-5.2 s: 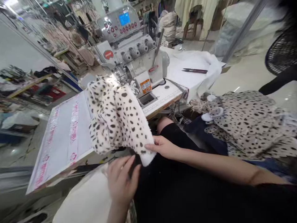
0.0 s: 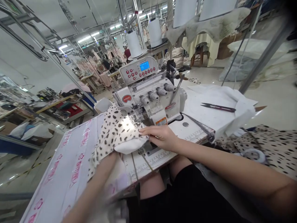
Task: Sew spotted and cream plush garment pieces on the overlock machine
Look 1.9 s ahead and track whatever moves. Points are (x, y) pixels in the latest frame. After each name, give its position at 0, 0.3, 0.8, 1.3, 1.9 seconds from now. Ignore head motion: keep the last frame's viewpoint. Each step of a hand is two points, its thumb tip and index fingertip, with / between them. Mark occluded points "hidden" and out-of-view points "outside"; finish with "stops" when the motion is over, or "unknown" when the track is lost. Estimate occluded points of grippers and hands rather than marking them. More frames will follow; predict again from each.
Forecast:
spotted plush hood with ears: (116, 133) (115, 139) (112, 133) (107, 119) (121, 202)
left hand: (121, 152)/(118, 157) (141, 162)/(141, 153) (126, 141)/(134, 131) (122, 115)/(125, 113) outside
right hand: (150, 136)/(142, 136) (149, 138)/(143, 140) (144, 136)/(140, 137) (160, 144)/(159, 145) (150, 163)/(146, 154)

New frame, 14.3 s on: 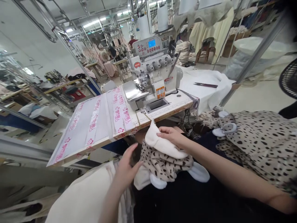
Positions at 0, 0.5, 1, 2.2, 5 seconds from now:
spotted plush hood with ears: (165, 160) (158, 162) (162, 160) (132, 134) hidden
left hand: (140, 161)/(136, 146) (142, 141)/(146, 139) (136, 139)/(136, 139) (124, 83)/(121, 83) (217, 150)/(213, 155)
right hand: (157, 135)/(158, 135) (157, 148)/(156, 146) (163, 144)/(163, 137) (146, 160)/(138, 153) (234, 186)/(237, 182)

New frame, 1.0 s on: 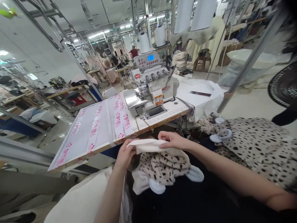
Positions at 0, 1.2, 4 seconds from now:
spotted plush hood with ears: (160, 164) (132, 138) hidden
left hand: (135, 143)/(135, 144) (126, 92)/(123, 92) (211, 155)/(209, 160)
right hand: (160, 148)/(161, 142) (144, 162)/(137, 156) (227, 189)/(231, 186)

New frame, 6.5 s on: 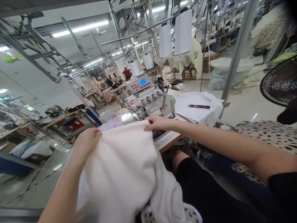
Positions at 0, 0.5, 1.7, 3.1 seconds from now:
cream plush garment piece: (122, 167) (127, 166) (143, 159) (146, 157)
left hand: (106, 132)/(104, 132) (128, 123)/(125, 124) (139, 124)/(137, 121) (143, 125)/(142, 126)
right hand: (146, 133)/(145, 130) (140, 150)/(138, 144) (154, 152)/(160, 157) (156, 155)/(166, 160)

